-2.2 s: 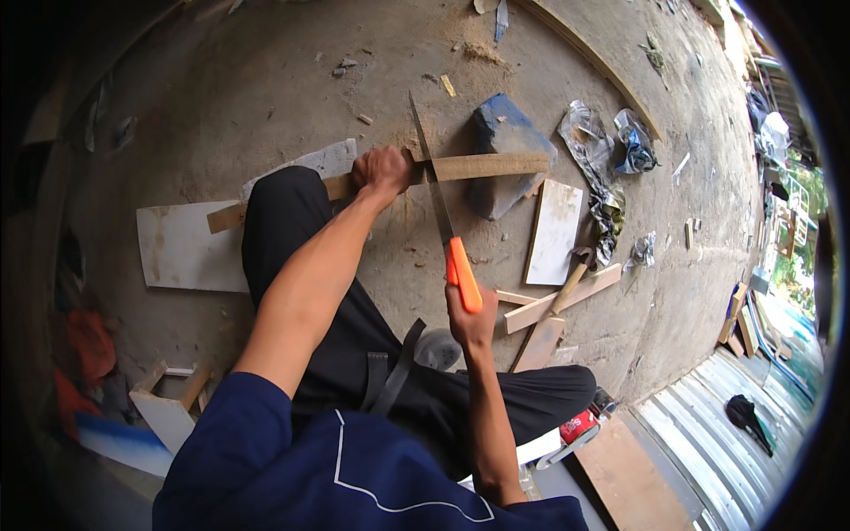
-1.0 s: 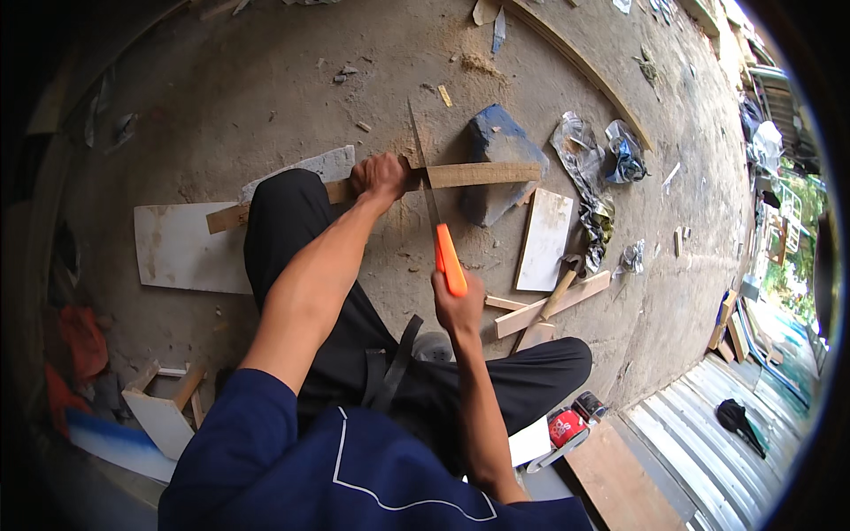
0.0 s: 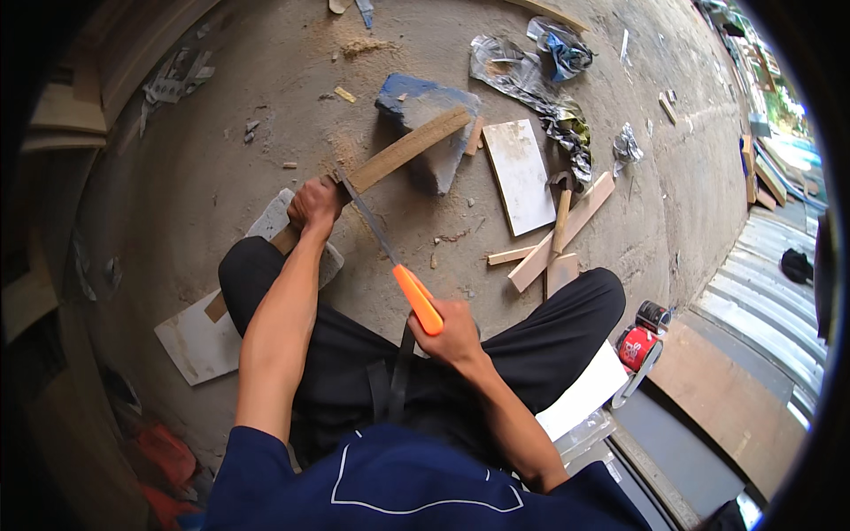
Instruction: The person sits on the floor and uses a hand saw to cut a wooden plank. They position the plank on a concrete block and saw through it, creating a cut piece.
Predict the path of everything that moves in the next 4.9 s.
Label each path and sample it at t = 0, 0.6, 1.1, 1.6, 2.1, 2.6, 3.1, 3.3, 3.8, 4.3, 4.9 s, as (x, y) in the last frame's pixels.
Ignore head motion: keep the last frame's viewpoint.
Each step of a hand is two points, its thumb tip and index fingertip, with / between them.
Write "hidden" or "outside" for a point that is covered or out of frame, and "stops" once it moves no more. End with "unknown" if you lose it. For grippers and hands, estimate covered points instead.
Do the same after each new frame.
hand saw with orange handle: (390, 255) (361, 204) (376, 236) (397, 251) (382, 208) (391, 213) (408, 251) (376, 200) (390, 221) (409, 255) (374, 204)
left hand: (325, 177)/(320, 190) (328, 177)/(319, 190) (325, 177)/(317, 190) (328, 178)/(324, 189) (337, 175)/(336, 189) stops
right hand: (407, 311)/(417, 308) (375, 266)/(384, 260) (392, 308)/(400, 298) (417, 306)/(425, 305) (413, 274)/(424, 277) (419, 271)/(430, 274) (433, 305)/(443, 308) (403, 261)/(417, 266) (416, 280)/(429, 285) (434, 309)/(446, 314) (397, 259)/(409, 263)

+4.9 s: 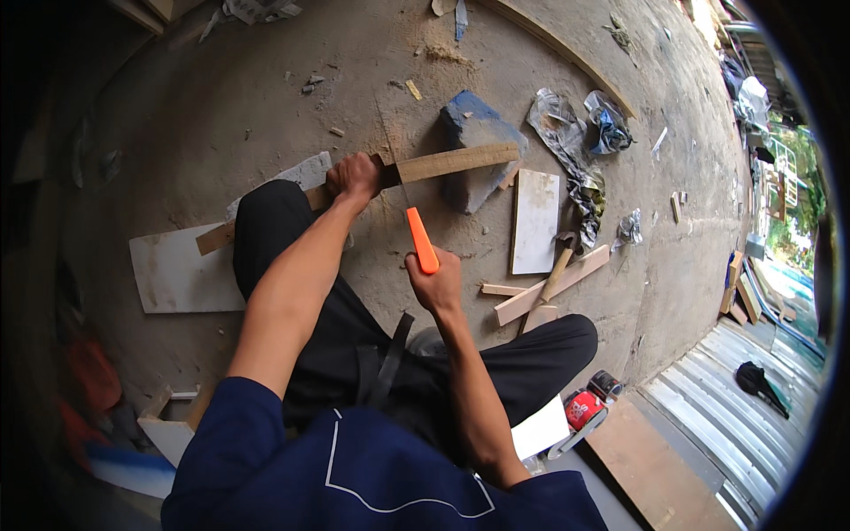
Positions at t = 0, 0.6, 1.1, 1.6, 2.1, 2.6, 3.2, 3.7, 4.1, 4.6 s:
hand saw with orange handle: (408, 199) (422, 263) (416, 218) (417, 204) (420, 242) (424, 259) (401, 206) (414, 256) (409, 250) (413, 258)
left hand: (367, 158)/(362, 167) (364, 155)/(356, 163) (374, 157)/(365, 169) (375, 157)/(367, 169) (369, 158)/(362, 171) (370, 160)/(363, 170) (359, 159)/(348, 167) (356, 153)/(341, 161) stops
right hand: (412, 256)/(420, 264) (427, 331)/(433, 333) (421, 281)/(431, 290) (425, 262)/(432, 272) (429, 307)/(436, 312) (435, 321)/(442, 325) (399, 267)/(413, 270) (412, 327)/(416, 322) (402, 324)/(410, 312) (408, 330)/(413, 309)

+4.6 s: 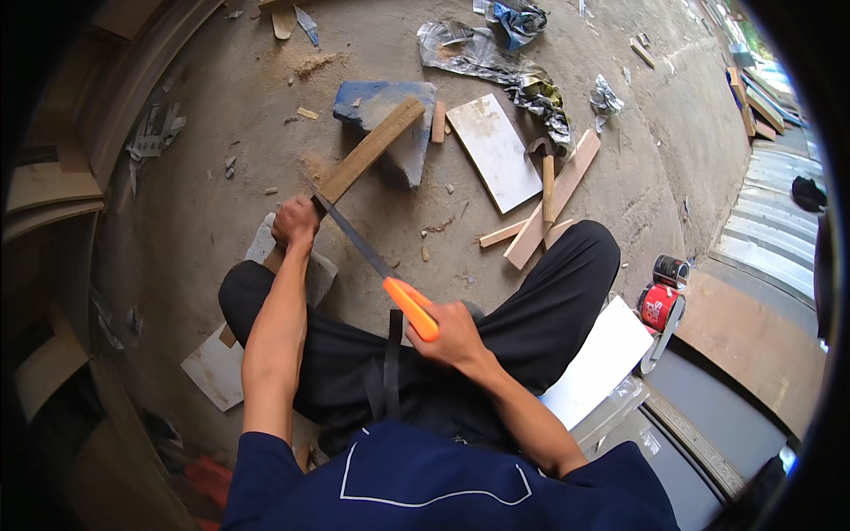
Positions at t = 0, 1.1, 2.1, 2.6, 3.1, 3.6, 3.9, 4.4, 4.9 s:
hand saw with orange handle: (376, 263) (387, 254) (358, 206) (353, 206) (391, 261) (388, 259) (382, 253) (393, 256) (357, 212)
left hand: (299, 193)/(297, 205) (308, 194)/(307, 200) (317, 186)/(319, 192) (314, 189)/(315, 196) (311, 194)/(311, 200) (310, 194)/(312, 201) (307, 193)/(309, 201) (312, 190)/(314, 197) (315, 186)/(316, 193)
right hand: (403, 330)/(401, 307) (424, 310)/(436, 309) (393, 252)/(410, 257) (392, 261)/(408, 264) (428, 317)/(442, 318) (425, 316)/(440, 317) (421, 311)/(436, 312) (429, 312)/(440, 312) (391, 259)/(409, 264)

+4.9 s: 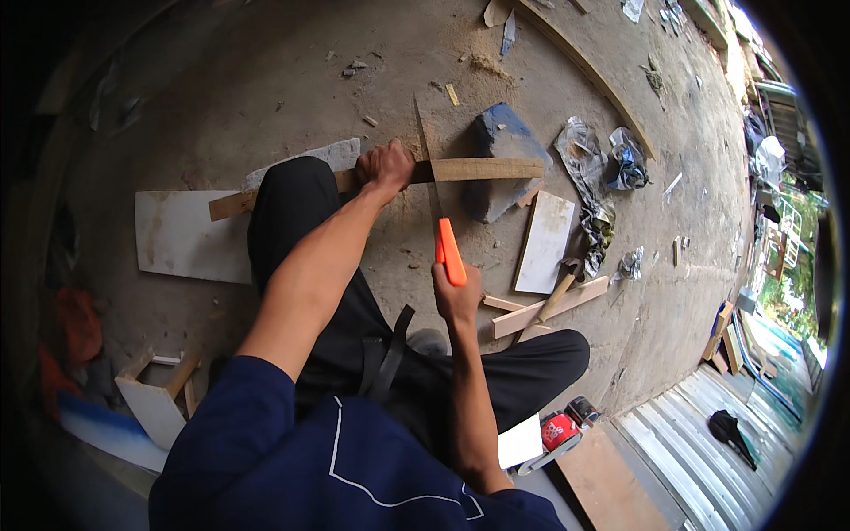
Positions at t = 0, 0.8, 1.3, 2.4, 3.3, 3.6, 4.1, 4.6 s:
hand saw with orange handle: (438, 207) (433, 207) (431, 227) (435, 215) (438, 244) (440, 212) (436, 219) (441, 249)
left hand: (404, 151)/(395, 156) (398, 150)/(388, 155) (388, 146)/(376, 150) (395, 149)/(384, 153) stops
right hand: (437, 264)/(444, 278) (429, 261)/(436, 270) (419, 283)/(427, 287) (432, 272)/(439, 280) (443, 296)/(451, 308) (441, 272)/(448, 283) (436, 283)/(442, 294) (443, 306)/(450, 317)

